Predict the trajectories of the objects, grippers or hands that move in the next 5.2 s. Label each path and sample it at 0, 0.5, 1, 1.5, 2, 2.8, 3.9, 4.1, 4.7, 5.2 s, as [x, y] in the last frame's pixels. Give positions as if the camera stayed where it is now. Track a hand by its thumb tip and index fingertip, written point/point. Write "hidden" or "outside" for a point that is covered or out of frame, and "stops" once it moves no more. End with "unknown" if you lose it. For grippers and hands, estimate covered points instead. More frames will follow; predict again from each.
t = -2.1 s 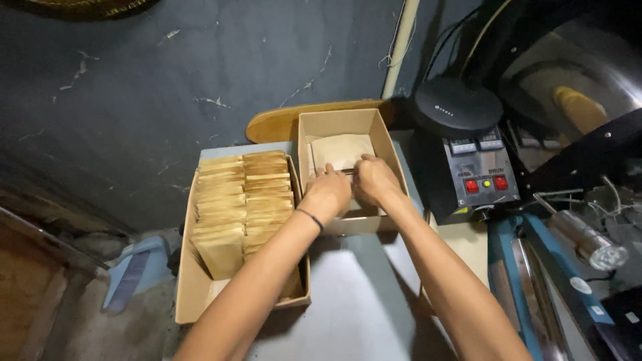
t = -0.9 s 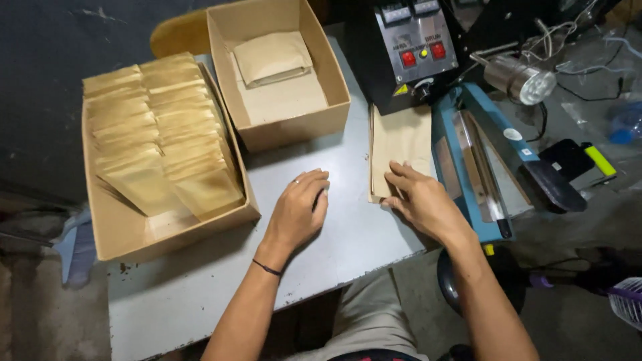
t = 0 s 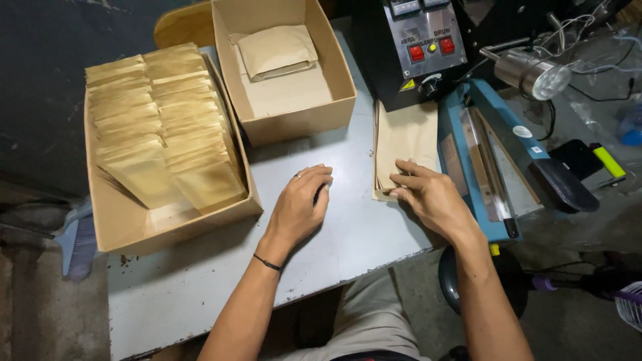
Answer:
flat brown paper bag: [407, 146] [407, 146] [406, 146] [406, 145] [406, 146] [325, 185] [325, 190] stops
left hand: [326, 187]/[331, 181] [326, 186]/[331, 179] [326, 187]/[331, 180] [325, 188]/[331, 179] [326, 188]/[331, 180] [307, 190]/[311, 176] [187, 198]/[182, 196] [167, 182]/[151, 161] [171, 188]/[155, 172] [181, 190]/[161, 171]
right hand: [393, 190]/[389, 176] [391, 189]/[385, 179] [389, 189]/[383, 181] [389, 187]/[385, 182] [389, 190]/[391, 190] [313, 233]/[318, 234] [264, 193]/[261, 190] [218, 178]/[195, 157] [203, 186]/[194, 162] [210, 184]/[199, 168]

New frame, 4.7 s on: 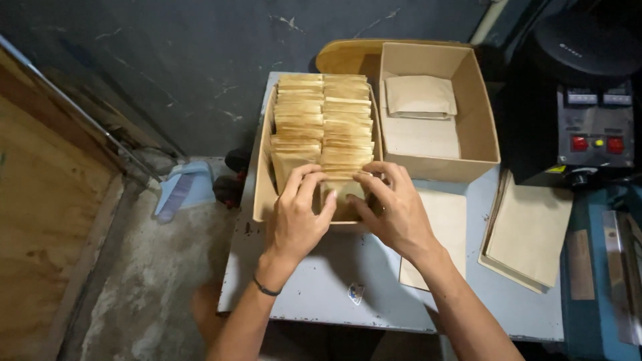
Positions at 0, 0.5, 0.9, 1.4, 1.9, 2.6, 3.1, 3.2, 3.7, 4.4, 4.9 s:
stack of small tan sachets: [341, 191] [341, 191] [342, 192] [341, 192] [342, 202] [440, 224] [446, 255] [447, 253] [440, 254] [447, 259] [447, 259]
left hand: [333, 193]/[328, 175] [339, 196]/[332, 176] [340, 201]/[332, 168] [338, 200]/[330, 163] [337, 212]/[331, 161] [405, 251]/[388, 196] [425, 272]/[419, 223] [433, 272]/[427, 229] [430, 269]/[419, 237] [430, 273]/[434, 256] [432, 270]/[433, 258]
right hand: [353, 199]/[358, 178] [359, 199]/[359, 184] [355, 200]/[359, 169] [352, 205]/[355, 170] [352, 217]/[348, 195] [427, 242]/[442, 213] [438, 270]/[454, 237] [438, 271]/[454, 243] [434, 270]/[446, 247] [445, 272]/[458, 247] [443, 272]/[458, 248]

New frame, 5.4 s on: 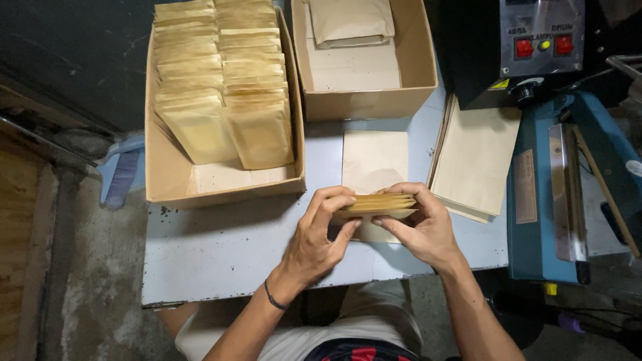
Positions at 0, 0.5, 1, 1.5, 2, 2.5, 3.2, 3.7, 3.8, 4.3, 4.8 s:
left hand: [358, 221]/[356, 201] [359, 221]/[357, 199] [359, 225]/[339, 174] [369, 224]/[354, 195] [357, 228]/[348, 193] [352, 233]/[347, 206] [357, 232]/[351, 198] [360, 232]/[361, 208] [359, 231]/[359, 206] [359, 231]/[359, 204] [361, 233]/[358, 217]
right hand: [377, 219]/[388, 190] [377, 219]/[388, 191] [381, 214]/[405, 168] [372, 214]/[370, 180] [377, 231]/[399, 163] [370, 232]/[382, 193] [379, 226]/[384, 200] [380, 228]/[387, 202] [380, 227]/[387, 202] [382, 226]/[384, 207] [381, 226]/[384, 208]

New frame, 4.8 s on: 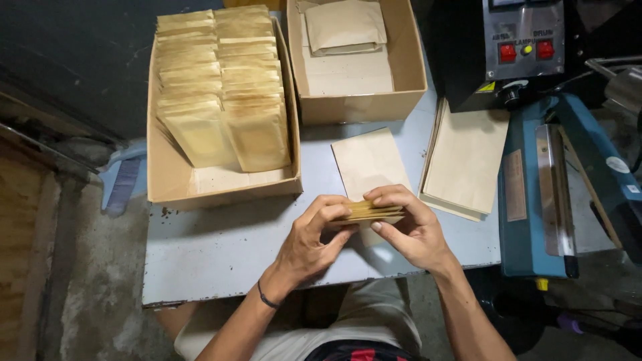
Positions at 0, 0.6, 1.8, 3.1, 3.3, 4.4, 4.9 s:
flat brown paper bag: [373, 179] [373, 179] [373, 179] [368, 186] [367, 185] [390, 188] [397, 195]
stack of small tan sachets: [364, 213] [364, 210] [376, 209] [433, 198] [431, 199] [416, 247] [412, 246]
left hand: [355, 230]/[351, 213] [353, 228]/[346, 213] [373, 214]/[363, 202] [362, 237]/[374, 205] [363, 230]/[368, 216] [373, 207]/[371, 210] [385, 215]/[383, 218]
right hand: [374, 223]/[376, 205] [374, 224]/[375, 216] [383, 202]/[380, 190] [440, 188]/[429, 187] [438, 189]/[425, 189] [410, 247]/[406, 227] [413, 251]/[448, 193]

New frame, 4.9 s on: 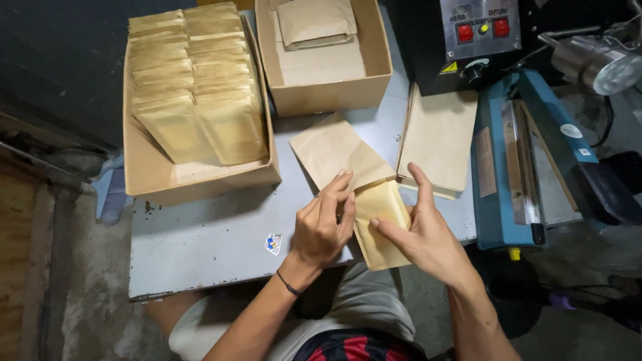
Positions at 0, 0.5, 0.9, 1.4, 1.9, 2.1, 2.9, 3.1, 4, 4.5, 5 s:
flat brown paper bag: [341, 160] [346, 162] [354, 161] [333, 142] [334, 134] [332, 130] [316, 145] [314, 147] [325, 146] [335, 142] [355, 151]
stack of small tan sachets: [383, 224] [382, 225] [385, 234] [364, 222] [368, 215] [368, 213] [365, 223] [371, 220] [379, 216] [389, 205] [430, 200]
left hand: [353, 193]/[351, 196] [362, 208]/[359, 208] [332, 190]/[307, 184] [367, 184]/[353, 169] [367, 184]/[354, 174] [365, 186]/[358, 176] [309, 179]/[354, 133] [312, 176]/[349, 128] [324, 176]/[354, 133] [347, 172]/[354, 147] [371, 193]/[372, 174]
right hand: [383, 227]/[416, 171] [370, 208]/[379, 180] [376, 215]/[380, 182] [367, 208]/[395, 156] [361, 211]/[362, 202] [361, 206]/[361, 197] [359, 202]/[352, 191] [370, 202]/[362, 192] [384, 207]/[379, 198] [392, 188]/[384, 181] [381, 192]/[399, 176]

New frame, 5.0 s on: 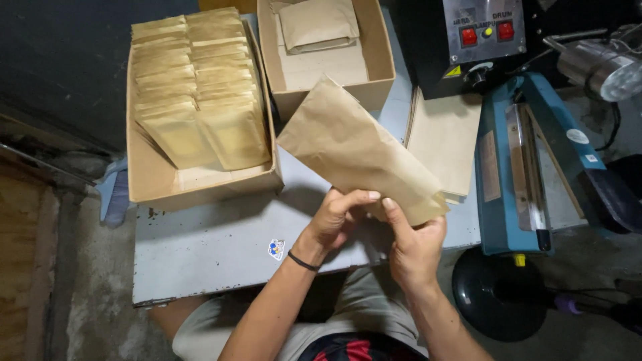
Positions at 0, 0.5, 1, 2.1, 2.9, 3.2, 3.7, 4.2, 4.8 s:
flat brown paper bag: [359, 155] [349, 172] [348, 173] [349, 170] [347, 168] [347, 167] [349, 167] [355, 163] [375, 186]
stack of small tan sachets: [435, 206] [373, 225] [363, 222] [355, 216] [357, 212] [361, 208] [369, 206] [391, 202] hidden
left hand: [375, 198]/[376, 178] [328, 149]/[369, 149] [330, 159]/[370, 152] [325, 154]/[380, 155] [324, 153]/[377, 157] [327, 154]/[381, 159] [330, 153]/[382, 159] [337, 154]/[377, 147] [346, 170]/[339, 155]
right hand: [386, 198]/[404, 182] [366, 210]/[380, 202] [366, 218]/[361, 214] [373, 211]/[370, 206] [364, 212]/[365, 203] [368, 207]/[367, 201] [374, 204]/[375, 200] [386, 188]/[384, 185] [431, 172]/[415, 165]

